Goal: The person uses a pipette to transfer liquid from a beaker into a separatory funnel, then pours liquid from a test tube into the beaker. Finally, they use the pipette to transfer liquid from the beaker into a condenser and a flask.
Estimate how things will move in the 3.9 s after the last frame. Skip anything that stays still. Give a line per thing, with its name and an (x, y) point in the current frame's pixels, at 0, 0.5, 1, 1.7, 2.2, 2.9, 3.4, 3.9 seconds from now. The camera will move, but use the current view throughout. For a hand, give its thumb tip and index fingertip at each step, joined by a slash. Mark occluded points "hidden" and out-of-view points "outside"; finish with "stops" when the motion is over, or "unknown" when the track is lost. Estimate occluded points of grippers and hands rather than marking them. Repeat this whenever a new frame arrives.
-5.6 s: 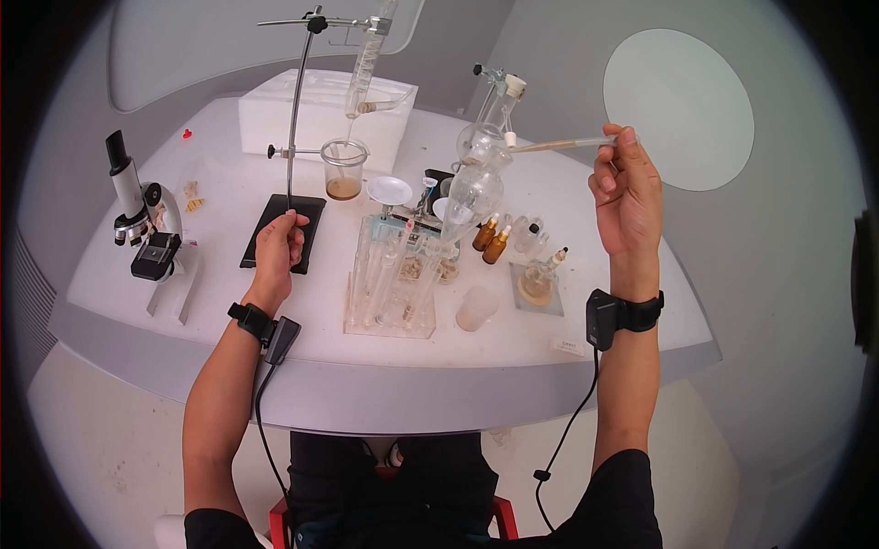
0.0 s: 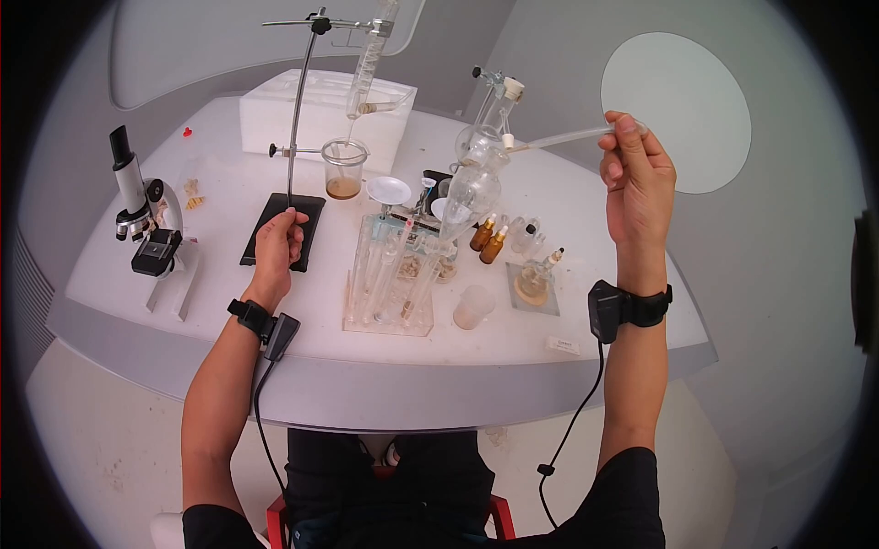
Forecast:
clear plastic pipette: (571, 136) (571, 134) (571, 136) (582, 135) (578, 133) (509, 258) (501, 276) (496, 280)
right hand: (628, 120)/(609, 115) (627, 119)/(608, 114) (626, 119)/(608, 113) (632, 123)/(615, 117) (648, 132)/(623, 126) (547, 228)/(533, 234) (513, 259)/(507, 262) (507, 262)/(502, 268)

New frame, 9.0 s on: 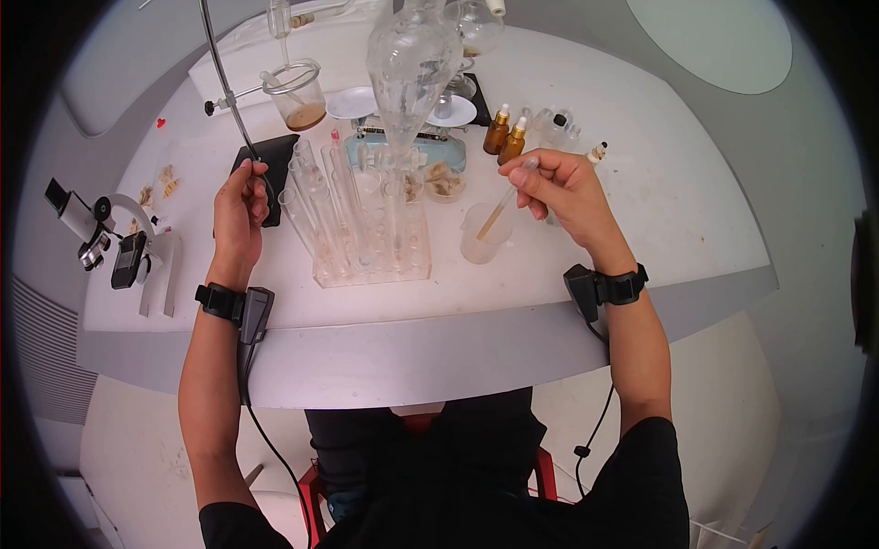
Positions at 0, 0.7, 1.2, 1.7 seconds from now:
clear plastic pipette: (505, 200) (536, 176) (613, 46) outside
right hand: (514, 172)/(505, 175) (584, 131)/(560, 140) (693, 54)/(655, 34) unknown

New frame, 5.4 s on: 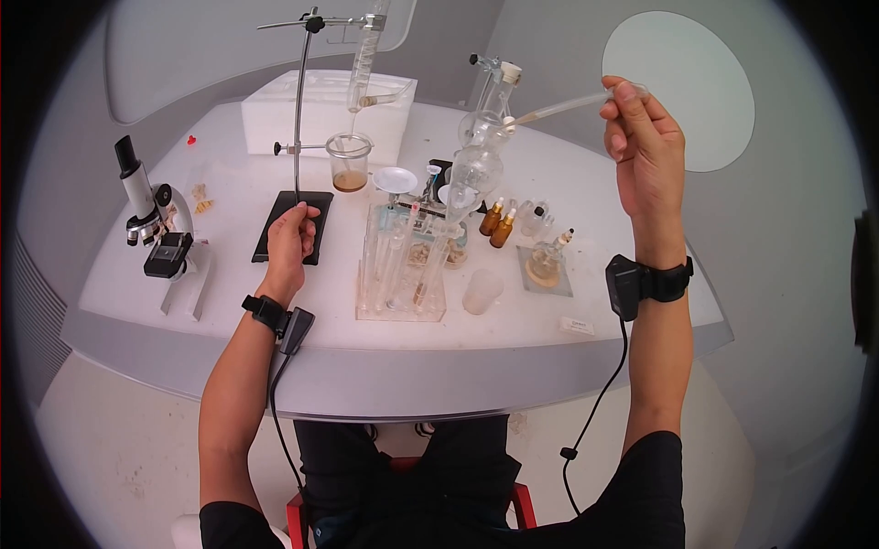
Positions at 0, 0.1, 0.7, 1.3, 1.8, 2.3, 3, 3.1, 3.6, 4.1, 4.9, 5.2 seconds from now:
clear plastic pipette: hidden hidden hidden (574, 105) (577, 103) (581, 127) (521, 251) (516, 254) (505, 264) stops

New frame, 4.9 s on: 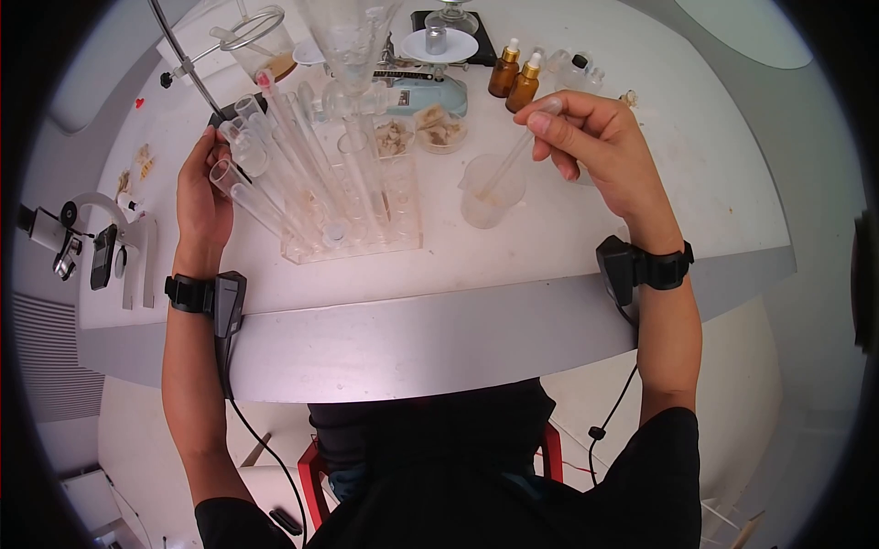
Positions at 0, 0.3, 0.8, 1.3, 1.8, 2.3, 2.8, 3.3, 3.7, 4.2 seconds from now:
clear plastic pipette: (515, 151) (515, 151) (515, 150) (515, 151) (536, 137) (557, 125) outside hidden hidden hidden

